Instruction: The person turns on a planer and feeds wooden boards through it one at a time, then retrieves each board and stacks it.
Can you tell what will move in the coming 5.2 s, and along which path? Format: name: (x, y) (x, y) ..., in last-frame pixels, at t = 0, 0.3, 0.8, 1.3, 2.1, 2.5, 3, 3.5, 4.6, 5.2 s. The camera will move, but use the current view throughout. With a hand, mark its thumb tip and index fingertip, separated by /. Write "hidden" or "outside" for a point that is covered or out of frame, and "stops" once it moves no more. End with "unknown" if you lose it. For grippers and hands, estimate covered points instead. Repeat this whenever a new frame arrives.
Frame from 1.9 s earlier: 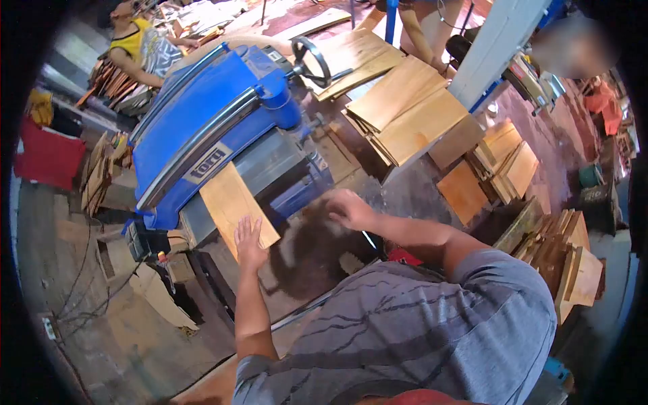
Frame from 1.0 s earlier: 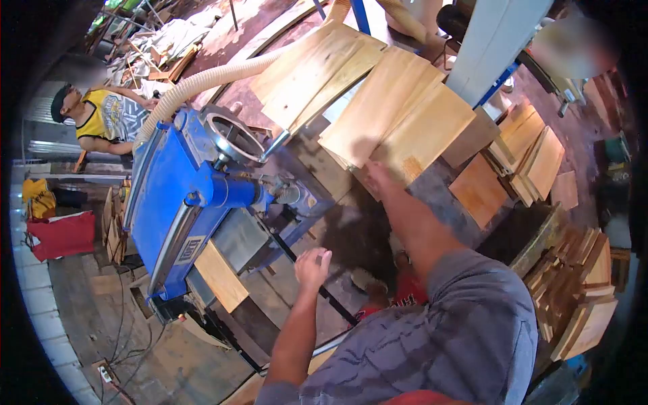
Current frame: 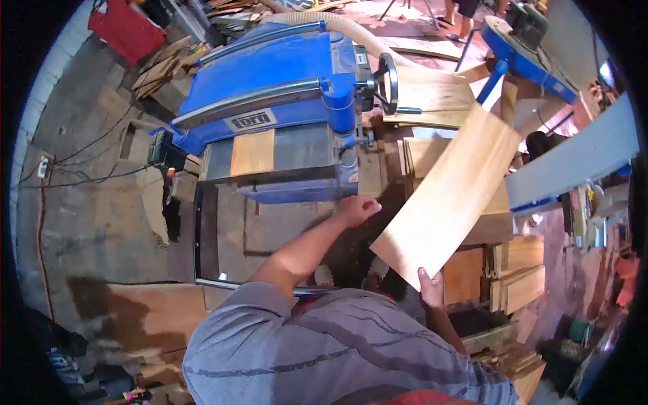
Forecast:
light wooden board: (451, 194) (373, 173) (228, 221) (246, 238) (233, 214) (237, 204) (238, 196) (244, 189) (285, 159) (285, 159)
wooden board with orange patch: (490, 208) (490, 208) (490, 208) (490, 208) (490, 208) (490, 208) (490, 208) (490, 208) (490, 208) (469, 196)
left hand: (376, 207)/(374, 206) (344, 197)/(352, 202) (246, 219)/(273, 225) (244, 243)/(248, 235) (260, 293)/(257, 260) (255, 275)/(257, 241) (254, 261)/(260, 224) (256, 248)/(262, 211) (360, 219)/(360, 197) (361, 218)/(357, 212)
right hand: (422, 269)/(422, 260) (357, 303)/(363, 285) (283, 276)/(285, 266) (289, 277)/(291, 275) (272, 254)/(271, 253) (274, 242)/(273, 242) (274, 228)/(274, 231) (311, 259)/(319, 252) (429, 219)/(426, 222) (440, 212)/(436, 216)

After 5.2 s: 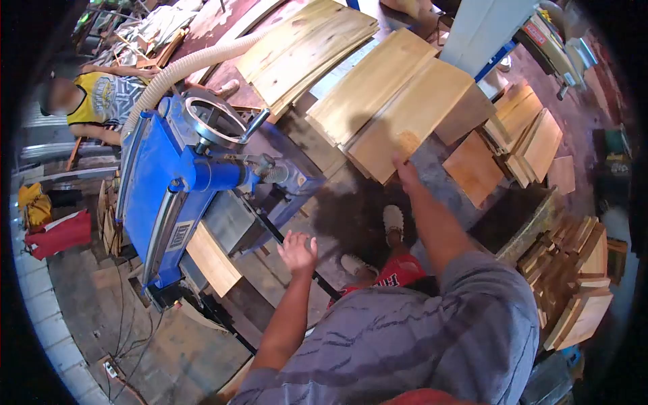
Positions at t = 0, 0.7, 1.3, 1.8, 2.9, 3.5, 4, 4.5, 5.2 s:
wooden board with orange patch: (410, 116) (409, 117) (406, 115) (378, 198) (236, 301) (229, 299) (228, 291) (228, 290) (235, 276)
left hand: (314, 240)/(307, 237) (312, 241)/(306, 237) (311, 241)/(306, 238) (297, 234)/(303, 232) (294, 341)/(268, 326) (273, 328)/(255, 315) (273, 325)/(256, 306) (272, 323)/(256, 304) (244, 300)/(248, 297)
right hand: (393, 156)/(395, 158) (386, 154)/(391, 160) (387, 141)/(389, 140) (380, 274)/(378, 263) (260, 312)/(263, 306) (269, 291)/(268, 277) (317, 253)/(319, 250) (313, 259)/(317, 254) (271, 300)/(257, 290)

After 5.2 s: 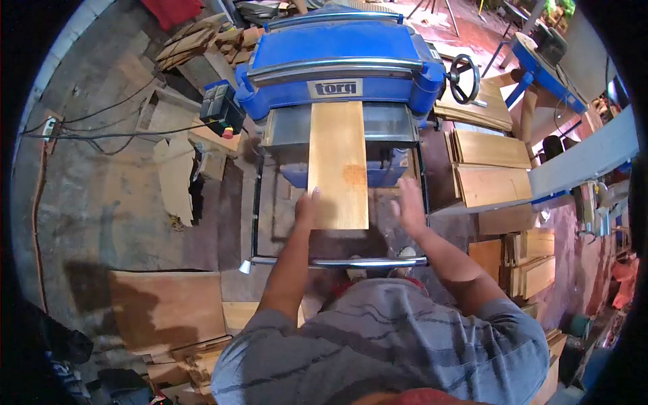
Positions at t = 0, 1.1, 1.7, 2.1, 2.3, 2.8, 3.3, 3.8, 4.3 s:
wooden board with orange patch: (338, 164) (359, 157) (353, 149) (359, 142) (359, 139) (358, 132) (358, 126) (358, 121) (358, 112)
left hand: (319, 190)/(313, 195) (349, 184)/(346, 189) (344, 165)/(331, 168) (379, 165)/(374, 153) (378, 159)/(374, 150) (377, 148)/(372, 140) (377, 136)/(373, 129) (377, 127)/(372, 125) (444, 163)/(441, 161)
right hand: (394, 200)/(405, 178) (388, 171)/(385, 178) (379, 168)/(378, 173) (405, 208)/(406, 204) (403, 216)/(406, 213) (404, 214)/(407, 212) (403, 214)/(408, 213) (405, 211)/(410, 212) (416, 212)/(415, 210)

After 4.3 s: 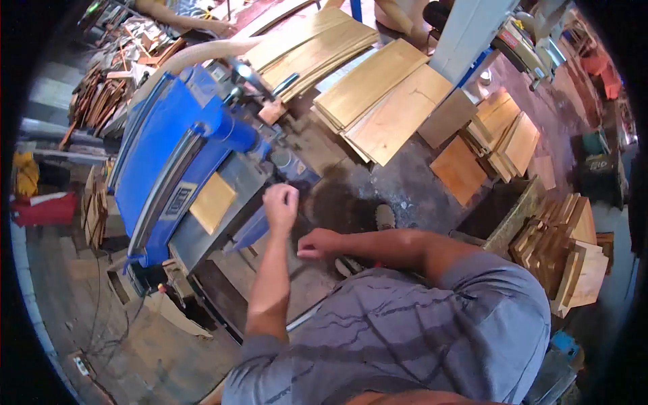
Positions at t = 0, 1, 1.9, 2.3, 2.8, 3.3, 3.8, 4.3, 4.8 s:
light wooden board: (400, 113) (411, 122) (211, 301) (239, 305) (216, 289) (210, 272) (204, 269) (202, 260) (199, 255)
left hand: (295, 191)/(292, 191) (320, 191)/(314, 196) (239, 332)/(239, 321) (242, 328)/(237, 315) (251, 326)/(235, 318) (233, 301)/(217, 294) (227, 289)/(210, 281) (220, 280)/(206, 271) (215, 264)/(208, 257)
right hand: (305, 258)/(307, 251) (408, 158)/(405, 158) (285, 333)/(272, 311) (273, 326)/(273, 322) (245, 300)/(246, 298) (233, 276)/(236, 275) (277, 266)/(279, 255) (332, 248)/(338, 241) (329, 251)/(336, 246)

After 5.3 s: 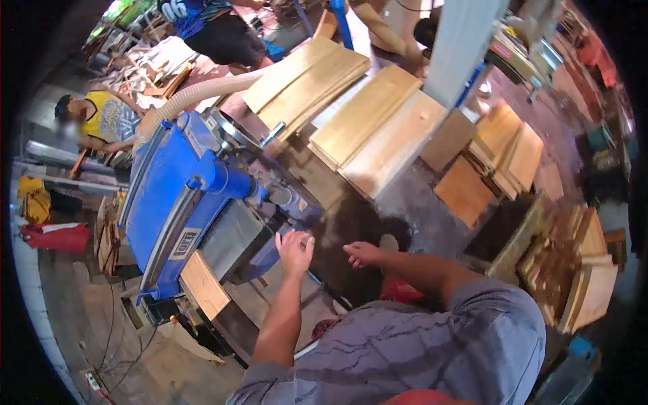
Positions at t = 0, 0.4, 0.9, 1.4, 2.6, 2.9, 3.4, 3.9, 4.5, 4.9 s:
light wooden board: (366, 113) (366, 113) (365, 112) (371, 170) (275, 312) (257, 300) (245, 283) (239, 282) (234, 272) (236, 254)
left hand: (312, 239)/(307, 236) (310, 239)/(306, 237) (309, 238)/(305, 236) (311, 240)/(306, 238) (276, 324)/(263, 314) (315, 340)/(288, 324) (297, 317)/(268, 297) (288, 309)/(258, 289) (276, 297)/(254, 276) (270, 285)/(249, 264)
right hand: (344, 246)/(345, 254) (360, 153)/(363, 157) (358, 137)/(359, 139) (394, 195)/(386, 189) (317, 332)/(314, 321) (297, 307)/(296, 296) (279, 288)/(285, 275) (323, 320)/(319, 314) (320, 315)/(323, 312) (342, 232)/(343, 229)

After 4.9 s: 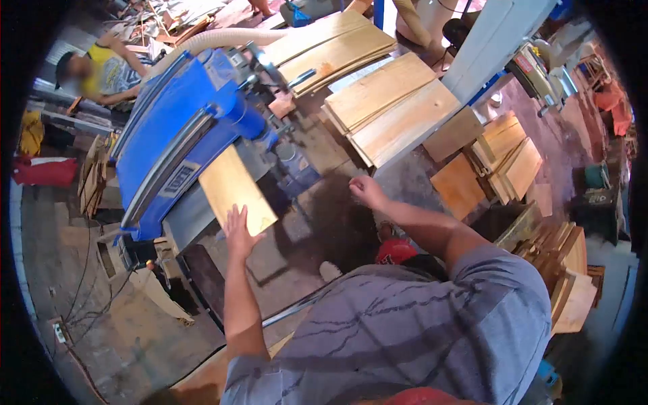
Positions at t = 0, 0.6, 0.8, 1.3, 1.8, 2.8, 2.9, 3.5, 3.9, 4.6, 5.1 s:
light wooden board: (236, 192) (225, 161) (225, 161) (225, 161) (225, 161) (225, 161) (225, 161) hidden hidden hidden hidden
light wooden board: (379, 90) (379, 90) (379, 81) (377, 73) (376, 79) (426, 87) (431, 101) (341, 229) (245, 268) (231, 235) (226, 226)
left hand: (265, 233)/(247, 207) (322, 188)/(316, 186) (324, 187)/(318, 187) (323, 191)/(316, 192) (322, 188)/(315, 190) (325, 187)/(317, 190) (325, 186)/(318, 189) (287, 225)/(309, 201) (238, 246)/(261, 224) (247, 246)/(255, 239) (238, 234)/(224, 228)
right hand: (349, 189)/(350, 187) (365, 118)/(373, 118) (361, 112)/(377, 119) (339, 98)/(348, 79) (348, 125)/(343, 109) (447, 100)/(450, 79) (480, 105)/(479, 84) (460, 269)/(462, 239) (309, 300)/(274, 296) (277, 257)/(260, 246) (269, 243)/(249, 231)

